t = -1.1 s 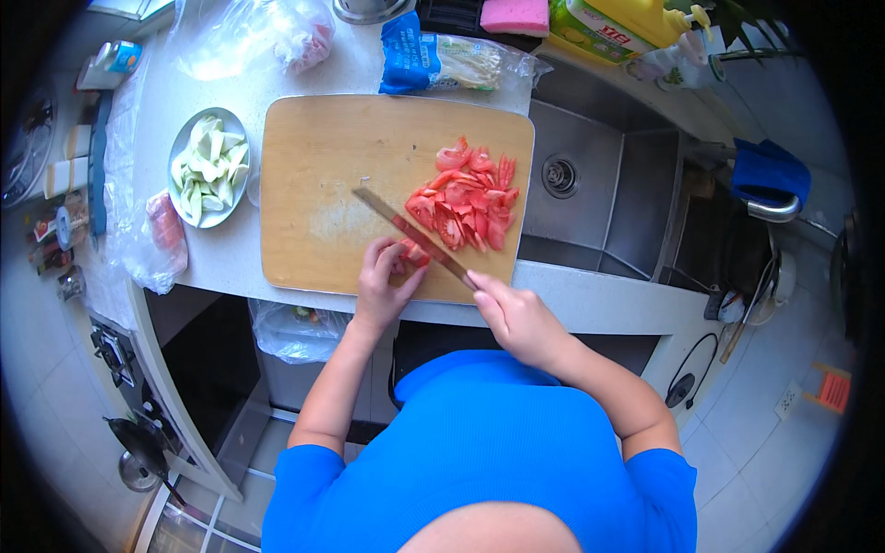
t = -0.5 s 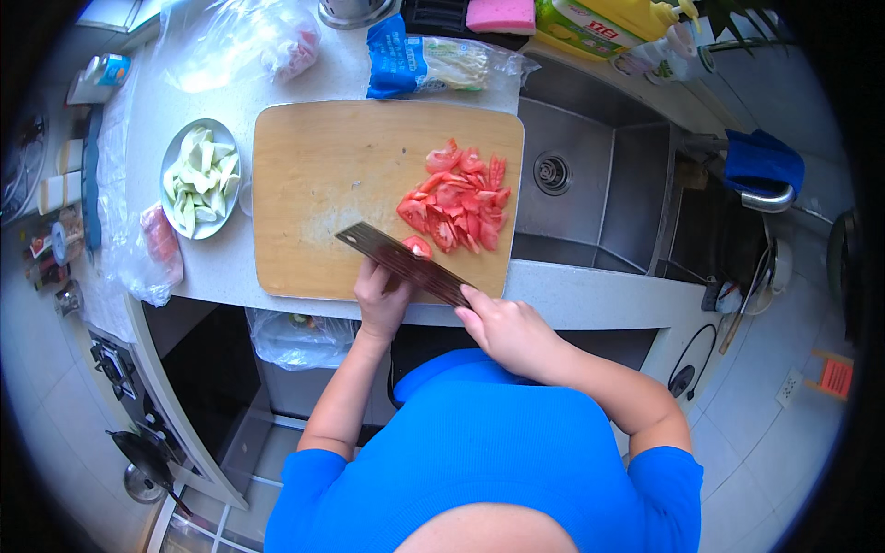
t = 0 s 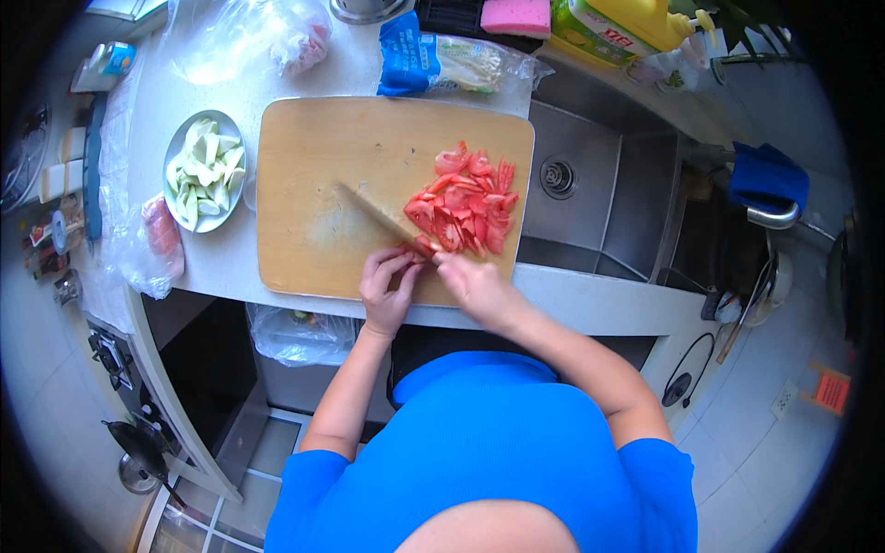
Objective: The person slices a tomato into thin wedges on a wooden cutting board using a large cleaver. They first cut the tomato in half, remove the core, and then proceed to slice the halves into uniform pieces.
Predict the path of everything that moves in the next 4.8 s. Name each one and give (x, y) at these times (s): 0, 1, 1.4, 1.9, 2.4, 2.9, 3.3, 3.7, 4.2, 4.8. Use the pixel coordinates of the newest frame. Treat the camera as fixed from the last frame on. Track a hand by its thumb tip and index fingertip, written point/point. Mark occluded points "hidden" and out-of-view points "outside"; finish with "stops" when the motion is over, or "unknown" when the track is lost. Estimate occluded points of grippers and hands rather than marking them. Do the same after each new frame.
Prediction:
large steel cleaver: (390, 224) (414, 267) (441, 263) (434, 270) (413, 255) (428, 253) (437, 266) (432, 263) (442, 271) (408, 254)
right hand: (445, 271)/(444, 259) (458, 308)/(464, 283) (486, 308)/(484, 289) (494, 319)/(489, 306) (462, 297)/(462, 283) (479, 303)/(474, 289) (498, 305)/(492, 299) (489, 300)/(488, 307) (500, 312)/(495, 308) (460, 293)/(458, 284)

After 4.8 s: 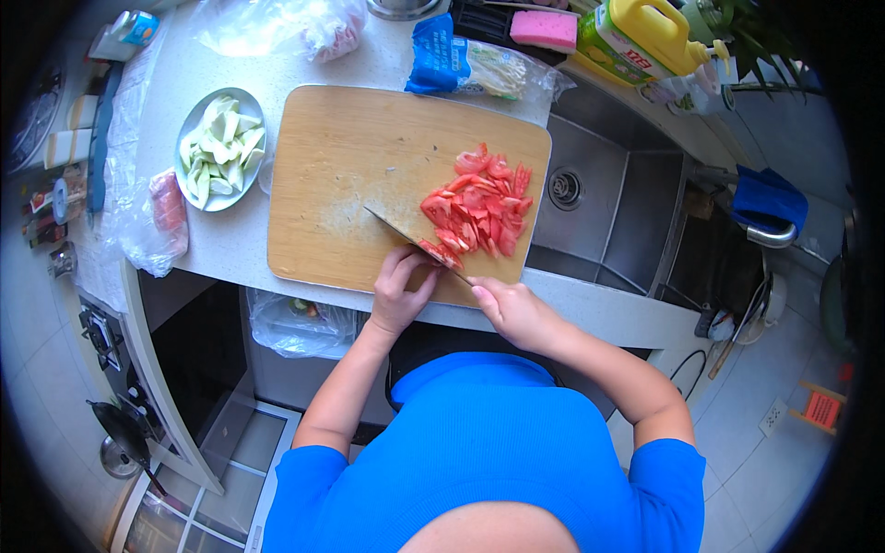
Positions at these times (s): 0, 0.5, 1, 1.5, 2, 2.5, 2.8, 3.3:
large steel cleaver: (422, 249) (436, 262) (417, 240) (403, 214) (424, 273) (530, 208) (520, 205) (354, 157)
left hand: (432, 270)/(424, 256) (437, 277)/(429, 261) (425, 285)/(418, 268) (432, 276)/(419, 259) (426, 283)/(414, 265) (431, 253)/(425, 234) (424, 254)/(423, 238) (386, 280)/(381, 266)
right hand: (471, 291)/(469, 283) (478, 307)/(476, 288) (469, 291)/(464, 280) (450, 269)/(445, 260) (466, 318)/(469, 302) (543, 279)/(538, 266) (537, 267)/(540, 250) (416, 173)/(395, 148)

